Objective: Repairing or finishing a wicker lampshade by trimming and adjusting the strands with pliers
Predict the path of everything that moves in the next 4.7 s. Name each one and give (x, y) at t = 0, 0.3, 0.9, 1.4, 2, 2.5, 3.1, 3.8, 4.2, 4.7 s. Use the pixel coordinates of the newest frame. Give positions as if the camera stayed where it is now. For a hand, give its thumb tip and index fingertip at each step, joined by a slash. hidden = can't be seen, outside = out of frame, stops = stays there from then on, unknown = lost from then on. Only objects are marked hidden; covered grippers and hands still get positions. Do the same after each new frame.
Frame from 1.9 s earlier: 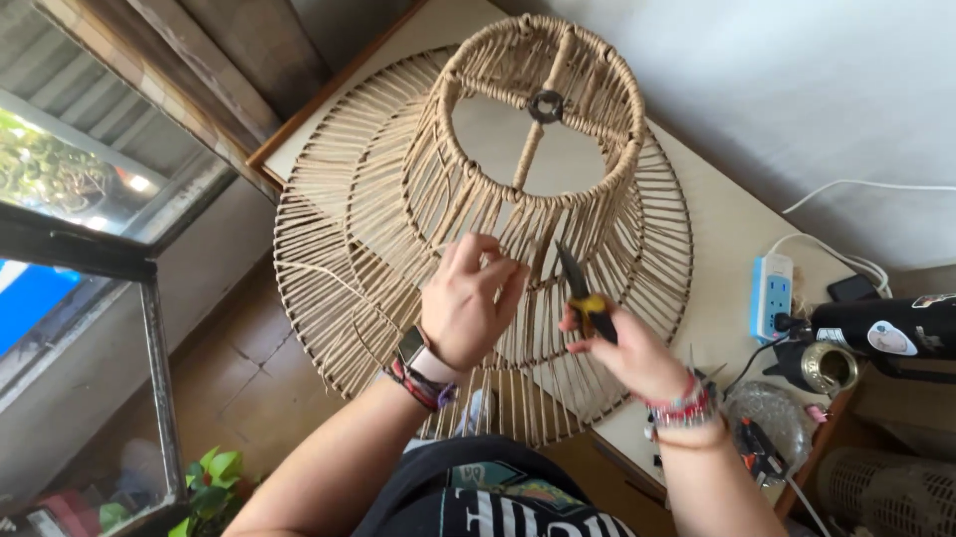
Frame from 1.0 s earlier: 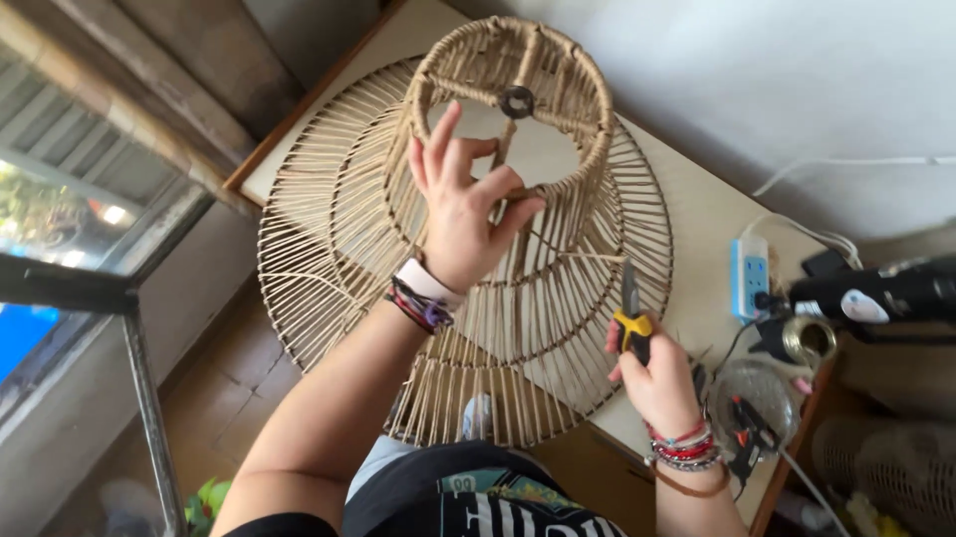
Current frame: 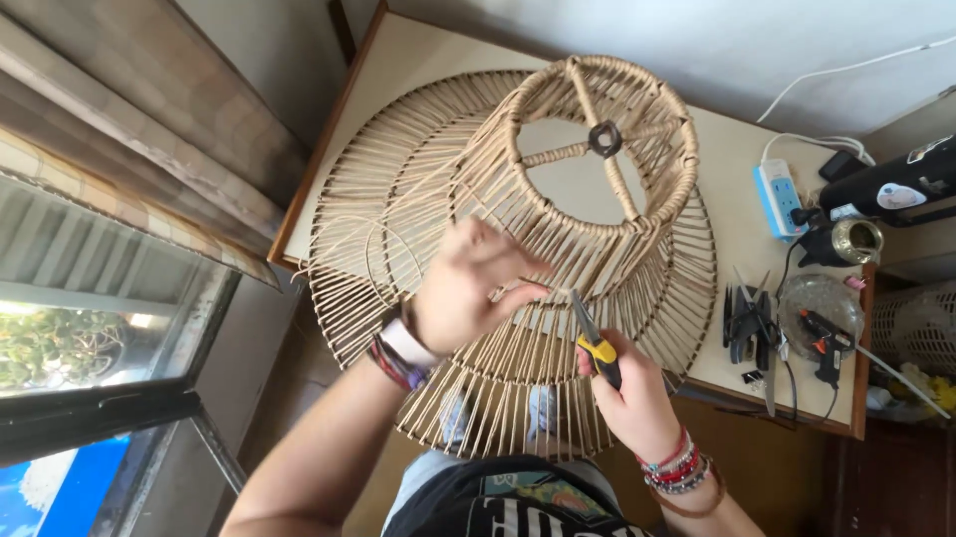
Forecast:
yellow and black needle-nose pliers: (597, 348) (565, 326) (621, 361) (582, 318) (657, 341) (609, 313) (685, 330) (639, 301) (702, 308) (657, 296)
long loose wicker strand: (508, 246) (481, 215) (530, 259) (500, 219) (566, 273) (527, 247) (584, 274) (547, 255) (635, 272) (583, 266)
left hand: (538, 286)/(537, 261) (506, 263)/(500, 263) (539, 288)/(533, 255) (538, 266)/(527, 271) (566, 283)/(550, 273) (563, 274)/(552, 281) (588, 290)/(582, 284) (602, 272)/(587, 280) (642, 291)/(633, 281) (619, 273)/(607, 283)
right hand: (601, 369)/(580, 360) (570, 365)/(545, 341) (603, 371)/(618, 350) (595, 365)/(566, 323) (657, 357)/(656, 334) (631, 354)/(598, 317) (682, 351)/(678, 327) (663, 334)/(625, 311) (702, 334)/(691, 312) (684, 330)/(646, 314)

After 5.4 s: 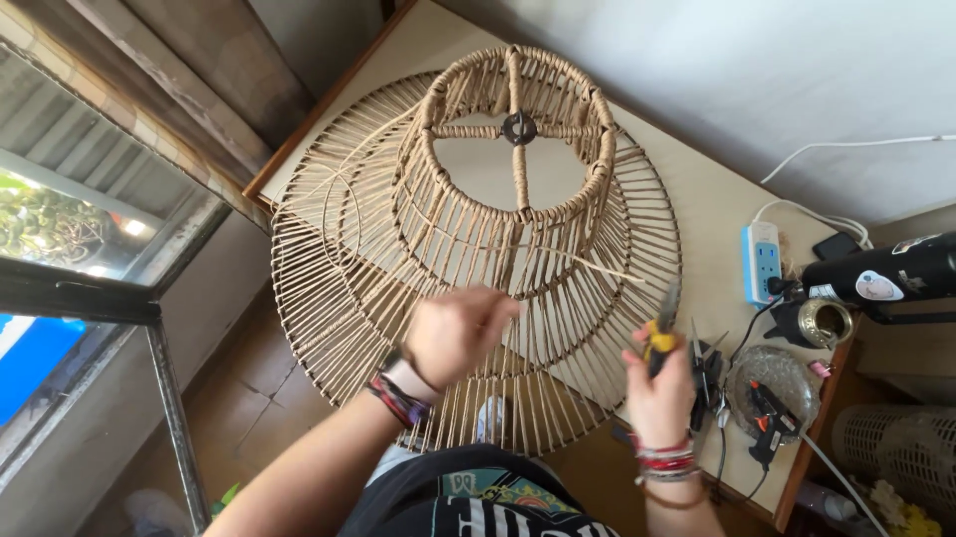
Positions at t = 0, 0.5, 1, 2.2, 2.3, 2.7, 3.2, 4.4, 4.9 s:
yellow and black needle-nose pliers: (660, 337) (417, 224) (437, 208) (436, 229) (432, 226) (427, 223) (426, 222) (428, 223) (429, 234)
long loose wicker strand: (568, 258) (568, 258) (549, 252) (516, 235) (518, 240) (556, 258) (513, 248) (513, 242) (543, 250)
left hand: (515, 302)/(508, 311) (436, 236)/(439, 214) (436, 230)/(469, 196) (437, 242)/(479, 193) (433, 239)/(477, 195) (427, 237)/(473, 198) (424, 242)/(471, 194) (418, 236)/(469, 189) (420, 246)/(476, 191)
right hand: (624, 348)/(639, 329) (556, 268)/(572, 246) (567, 279)/(594, 266) (531, 252)/(533, 248) (536, 261)/(537, 256) (574, 289)/(599, 284) (555, 280)/(565, 271) (561, 275)/(568, 266) (584, 283)/(593, 279)

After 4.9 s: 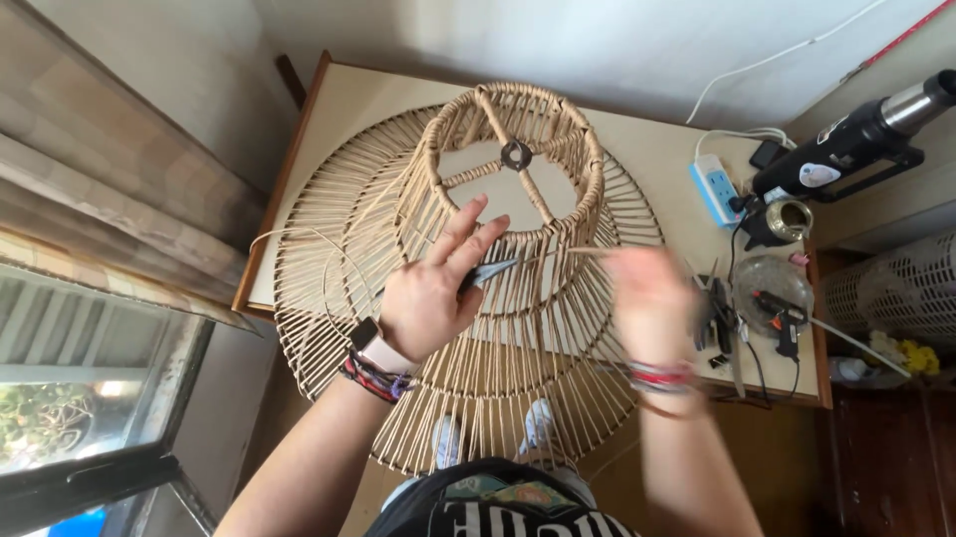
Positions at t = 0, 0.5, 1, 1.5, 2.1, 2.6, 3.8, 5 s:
long loose wicker strand: (583, 251) (641, 244) (615, 238) (564, 255) (633, 251) (603, 246) (604, 254) (578, 256)
right hand: (617, 265)/(622, 259) (740, 258)/(749, 243) (729, 253)/(748, 238) (572, 262)/(581, 244) (732, 261)/(711, 259) (710, 257)/(699, 251) (644, 271)/(643, 266) (614, 270)/(610, 263)

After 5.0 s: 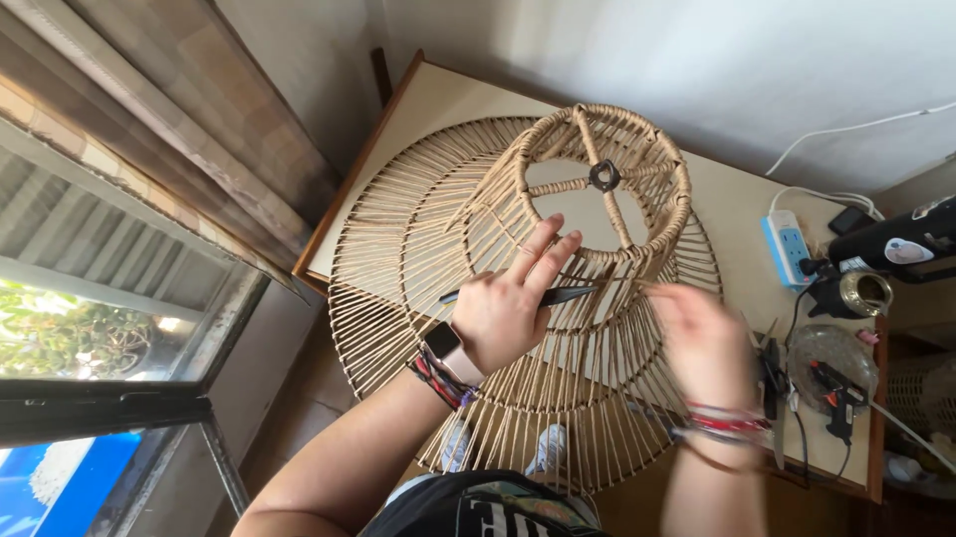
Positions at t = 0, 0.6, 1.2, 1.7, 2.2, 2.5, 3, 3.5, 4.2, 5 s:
yellow and black needle-nose pliers: (550, 297) (546, 297) (438, 256) (484, 246) (500, 240) (505, 245) (515, 263) (507, 261) (491, 231) (493, 235)
long loose wicker strand: (639, 283) (676, 288) (645, 283) (639, 294) (635, 288) (621, 289) (613, 288) (607, 289) (596, 294) (605, 294)
left hand: (538, 300)/(575, 233) (530, 304)/(575, 232) (457, 270)/(457, 249) (500, 226)/(509, 225) (498, 217)/(512, 235) (513, 238)/(502, 235) (525, 259)/(522, 251) (510, 268)/(524, 248) (504, 224)/(500, 225) (484, 215)/(500, 214)
right hand: (676, 304)/(672, 296) (722, 303)/(729, 296) (662, 299)/(677, 289) (658, 302)/(672, 305) (663, 305)/(669, 300) (660, 306)/(658, 303) (644, 300)/(647, 299) (648, 301)/(640, 312) (631, 305)/(641, 303) (635, 300)/(634, 294)

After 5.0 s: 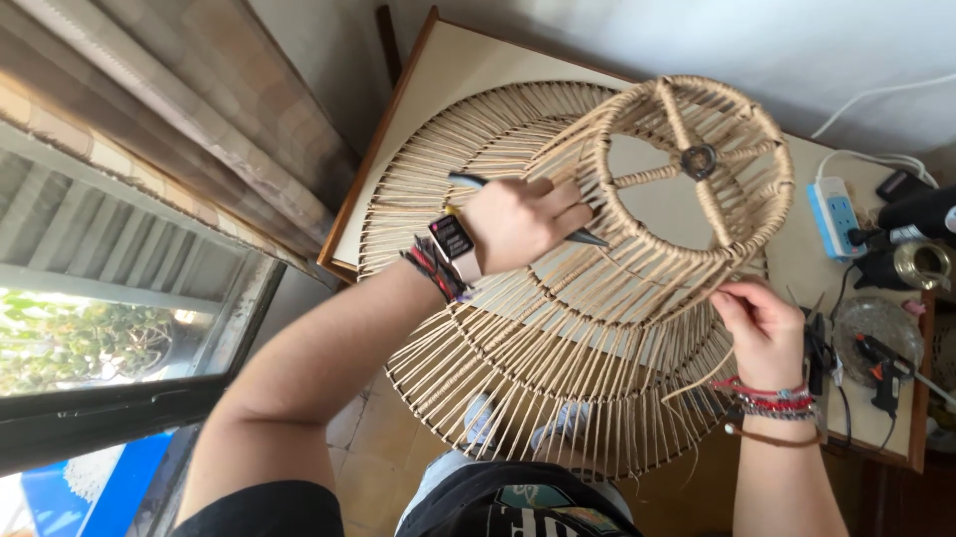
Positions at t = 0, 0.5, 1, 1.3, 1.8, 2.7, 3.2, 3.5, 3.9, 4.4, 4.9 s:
yellow and black needle-nose pliers: (571, 233) (530, 245) (540, 241) (534, 248) (600, 262) (640, 297) (649, 289) (665, 288) (732, 305) (694, 271) (671, 225)
wicker lampshade: (580, 272) (580, 272) (580, 272) (580, 272) (580, 272) (580, 272) (580, 272) (580, 272) (580, 272) (607, 273) (632, 276)
long loose wicker strand: (680, 288) (702, 306) (698, 311) (715, 301) (691, 287) (703, 280) (720, 277) (712, 275) (734, 277) (738, 266) (713, 257)
left hand: (560, 211)/(580, 210) (550, 217)/(586, 178) (558, 213)/(596, 163) (560, 231)/(588, 183) (636, 270)/(662, 231) (683, 276)/(698, 246) (690, 278)/(697, 251) (701, 298)/(713, 245) (753, 282)/(770, 245) (720, 269)/(715, 246) (728, 243)/(717, 226)
right hand: (716, 295)/(714, 289) (746, 315)/(741, 305) (752, 310)/(737, 300) (749, 308)/(736, 300) (740, 297)/(746, 290) (753, 284)/(757, 284) (760, 283)/(761, 284) (746, 283)/(749, 282) (751, 278)/(750, 275) (776, 262)/(770, 258) (757, 273)/(752, 266)

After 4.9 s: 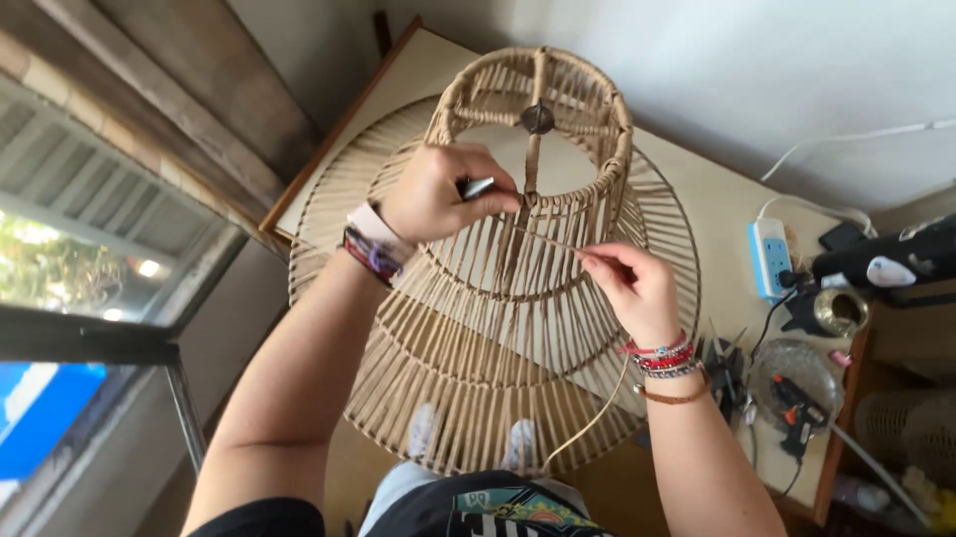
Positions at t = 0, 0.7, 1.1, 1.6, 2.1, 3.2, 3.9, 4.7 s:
yellow and black needle-nose pliers: (472, 188) (365, 98) (416, 160) (414, 150) (390, 194) (333, 340) (344, 323) (410, 417)
wicker lampshade: (500, 261) (455, 226) (448, 229) (462, 231) (476, 248) stops
long loose wicker strand: (550, 240) (489, 228) (506, 234) (502, 231) (587, 298) (450, 382) (458, 355) (450, 403)
left hand: (521, 211)/(517, 196) (421, 98)/(432, 79) (456, 179)/(462, 124) (453, 180)/(464, 140) (432, 190)/(445, 150) (338, 332)/(314, 345) (348, 329)/(354, 328) (416, 413)/(393, 398)
right hand: (585, 259)/(584, 253) (514, 250)/(516, 251) (538, 260)/(532, 259) (529, 255)/(532, 254) (678, 393)/(671, 397) (527, 429)/(531, 416) (521, 416)/(523, 410) (458, 406)/(463, 406)

